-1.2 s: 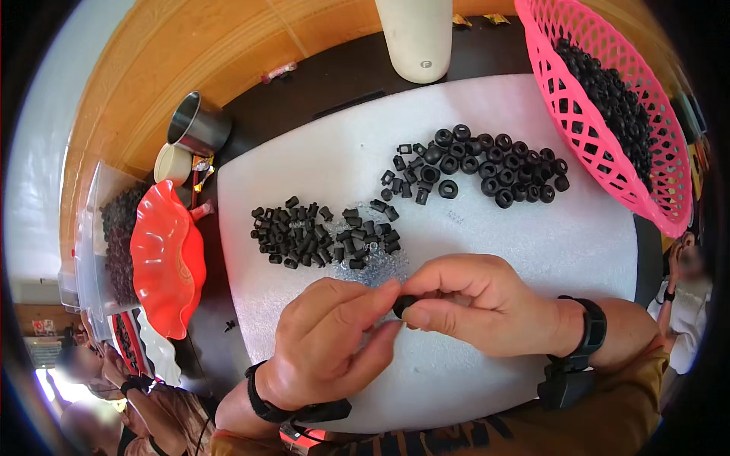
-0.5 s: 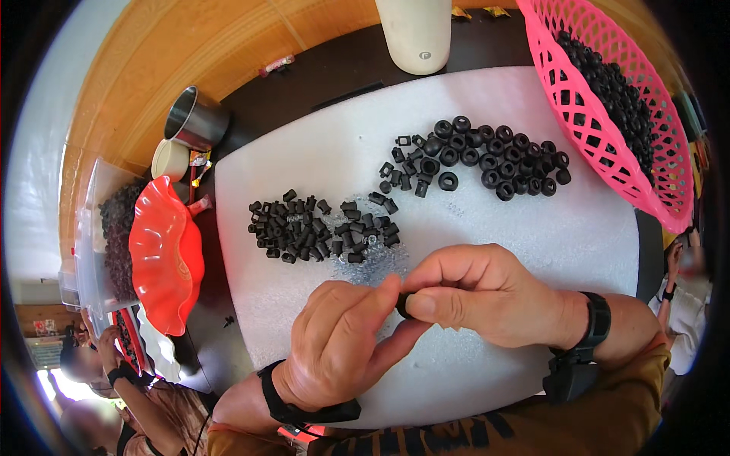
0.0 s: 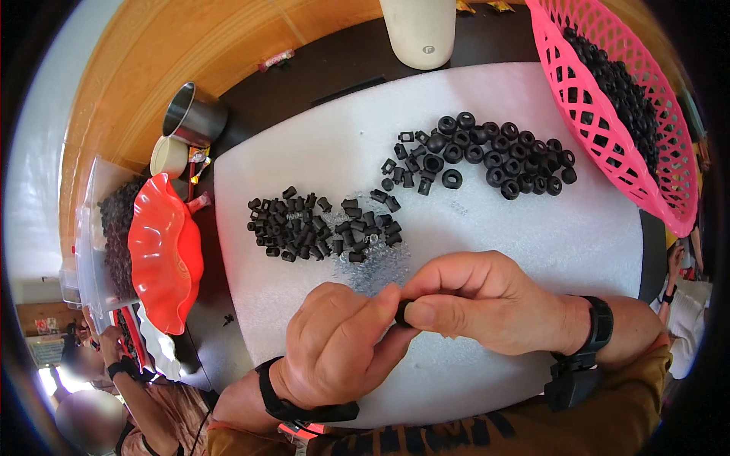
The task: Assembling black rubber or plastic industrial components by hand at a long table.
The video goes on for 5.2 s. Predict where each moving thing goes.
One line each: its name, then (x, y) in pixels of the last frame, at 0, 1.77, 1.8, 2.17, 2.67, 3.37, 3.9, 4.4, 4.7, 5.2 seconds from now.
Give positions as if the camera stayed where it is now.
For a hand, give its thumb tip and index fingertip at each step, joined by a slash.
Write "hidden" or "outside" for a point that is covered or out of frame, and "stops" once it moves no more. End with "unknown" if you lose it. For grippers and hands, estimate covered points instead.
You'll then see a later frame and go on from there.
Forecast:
black round cord lock: (404, 312) (381, 317) (379, 316) (375, 329) hidden hidden hidden hidden hidden hidden
left hand: (401, 313)/(397, 285) (375, 325)/(376, 296) (368, 325)/(369, 300) (344, 316)/(348, 306) unknown
right hand: (419, 305)/(400, 313) (397, 307)/(390, 338) (395, 308)/(390, 340) (396, 309)/(387, 348) (405, 223)/(388, 267) (392, 263)/(387, 286) (397, 277)/(386, 295) (400, 279)/(393, 301) (412, 274)/(399, 297) (426, 272)/(407, 288)

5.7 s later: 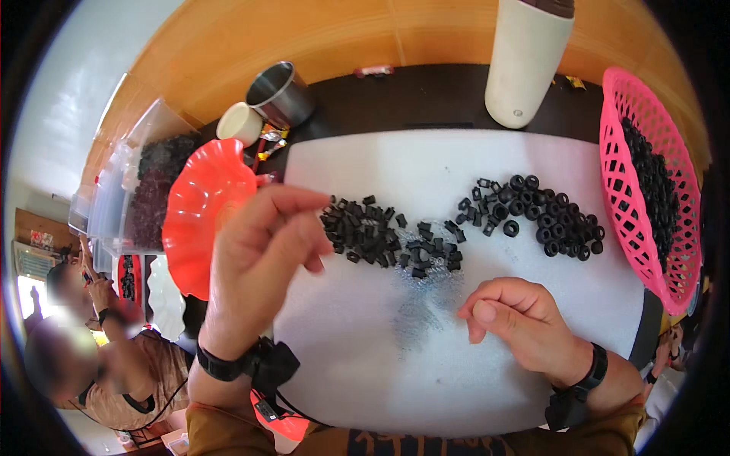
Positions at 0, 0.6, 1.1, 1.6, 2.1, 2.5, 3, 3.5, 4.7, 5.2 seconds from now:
black round hollow shell: (511, 228) (502, 252) (491, 277) (484, 312) (522, 277) (518, 268) (510, 272) (501, 282) hidden (487, 313)
left hand: (310, 222)/(320, 202) (492, 247)/(509, 237) (455, 287)/(482, 263) (436, 316)/(476, 288) (410, 308)/(423, 289) (407, 296)/(416, 287) (417, 312)/(434, 296) (438, 319)/(451, 311) (462, 317)/(498, 294) (446, 316)/(489, 286)
right hand: (481, 309)/(459, 315) (455, 375)/(463, 371) (510, 279)/(493, 274) (494, 318)/(468, 304) (530, 277)/(510, 274) (533, 260)/(503, 265) (527, 265)/(492, 269) (506, 286)/(484, 280) (500, 303)/(471, 299) (500, 311)/(469, 305)

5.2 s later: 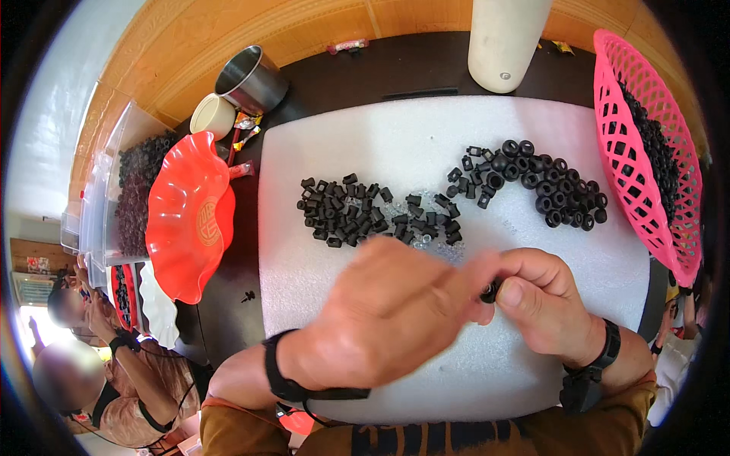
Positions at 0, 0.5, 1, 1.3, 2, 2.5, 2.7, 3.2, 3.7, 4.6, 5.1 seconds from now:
black round hollow shell: (492, 291) (514, 277) (500, 283) (496, 282) (489, 267) (482, 278) (475, 285) (471, 292) (471, 289) (466, 290) (456, 297)
small black plunger: hidden hidden (307, 190) (300, 193) (462, 273) (445, 283) (455, 279) (456, 286) (458, 287) hidden hidden
small metal spring: (488, 290) (515, 274) (500, 279) (495, 278) (490, 263) (481, 275) (475, 283) hidden hidden hidden hidden
left hand: (447, 296)/(491, 261) (312, 177)/(314, 172) (308, 191)/(308, 179) (304, 197)/(302, 187) (437, 279)/(464, 251) (437, 289)/(450, 262) (443, 296)/(455, 259) (446, 296)/(454, 269) (445, 291)/(458, 270) (454, 287)/(456, 277) (438, 297)/(454, 273)
right hand: (505, 289)/(471, 283) (538, 266)/(485, 274) (521, 275)/(479, 278) (517, 275)/(475, 277) (510, 260)/(473, 257) (499, 280)/(460, 267) (493, 286)/(457, 274) (489, 294)/(454, 282) (480, 293)/(455, 292) (481, 292)/(460, 304) (483, 294)/(449, 315)

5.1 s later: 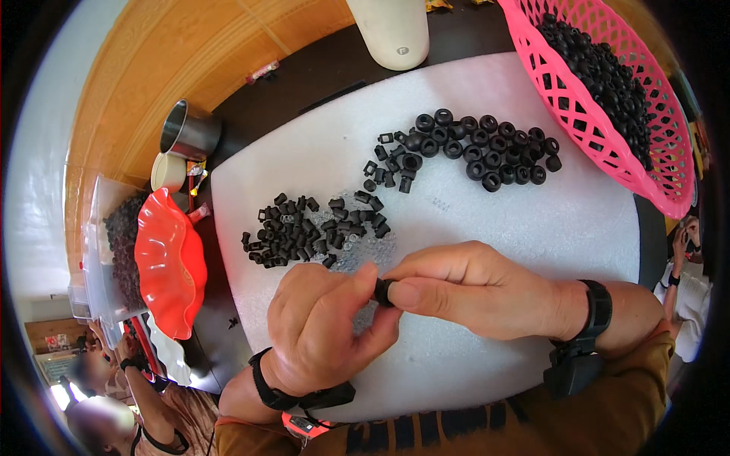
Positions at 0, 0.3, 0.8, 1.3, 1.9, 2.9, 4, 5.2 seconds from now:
black round hollow shell: (384, 293) (387, 294) (394, 294) (386, 298) (367, 294) hidden hidden hidden
black round hollow shell: (492, 182) (492, 182) (492, 182) (492, 182) (492, 182) (492, 182) hidden (382, 305)
left hand: (379, 294)/(371, 271) (379, 297)/(376, 273) (383, 295)/(383, 289) (386, 301)/(380, 275) (374, 304)/(374, 278) (669, 94)/(619, 41) (471, 194)/(489, 174) (368, 320)/(371, 283)
right hand: (401, 288)/(382, 312) (399, 295)/(386, 311) (399, 309)/(383, 310) (406, 294)/(387, 320) (387, 292)/(378, 319) (369, 340)/(364, 327) (394, 389)/(405, 378) (403, 292)/(373, 314)

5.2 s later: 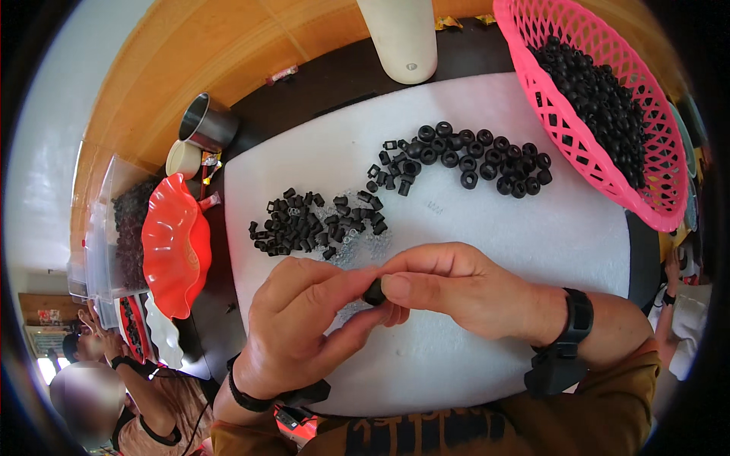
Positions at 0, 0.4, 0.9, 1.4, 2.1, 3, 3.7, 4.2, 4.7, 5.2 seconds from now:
black round hollow shell: (375, 292) (376, 287) (369, 317) (398, 395) (390, 275) (405, 314) (409, 306) (405, 310) (410, 295) (393, 294)
small metal spring: hidden hidden hidden hidden (347, 252) hidden hidden hidden (399, 295) (386, 293)
left hand: (362, 308)/(367, 271) (361, 306)/(370, 264) (344, 336)/(362, 295) (409, 224)/(427, 208) (334, 267)/(338, 247) (375, 321)/(383, 299) (380, 327)/(379, 289) (361, 317)/(380, 317) (252, 236)/(250, 221) (252, 224)/(252, 212)
right hand: (395, 279)/(367, 300) (395, 282)/(367, 286) (380, 337)/(382, 328) (388, 404)/(386, 395) (399, 294)/(382, 277) (394, 325)/(383, 309) (398, 322)/(382, 305) (398, 327)/(379, 308) (406, 317)/(382, 296) (399, 313)/(375, 295)

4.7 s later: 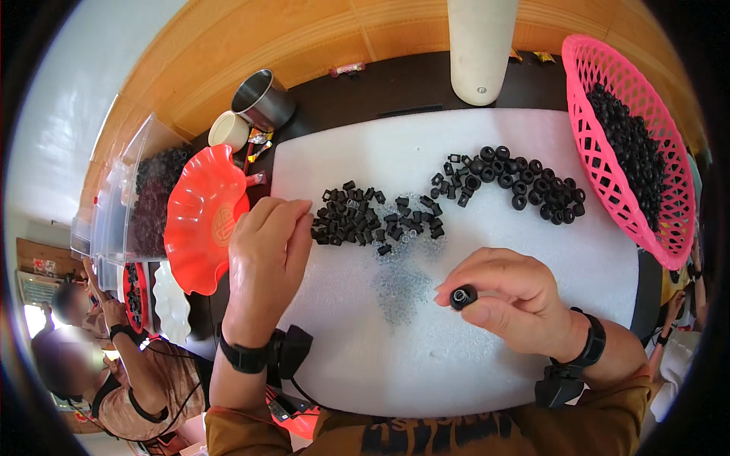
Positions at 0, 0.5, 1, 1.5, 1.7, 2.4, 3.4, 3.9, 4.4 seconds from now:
black round hollow shell: (463, 298) (448, 295) (446, 298) (447, 294) (444, 293) (437, 298) (438, 306) (436, 310) (436, 312)
small black plunger: (298, 211) (297, 210) (425, 284) (425, 287) (422, 286) (427, 296) hidden hidden hidden
small metal spring: (460, 295) (444, 293) (442, 297) (443, 293) (440, 292) hidden hidden hidden hidden
left hand: (304, 222)/(306, 208) (299, 211)/(300, 199) (417, 305)/(424, 263) (413, 302)/(424, 272) (408, 301)/(419, 271) (413, 304)/(424, 278) (426, 315)/(436, 285) (431, 306)/(434, 279) (430, 315)/(433, 287)
right hand: (465, 315)/(443, 295) (454, 312)/(434, 294) (449, 314)/(438, 298) (448, 310)/(437, 292) (449, 310)/(436, 293) (440, 315)/(436, 297) (442, 309)/(431, 313) (445, 310)/(424, 324) (441, 318)/(421, 314)

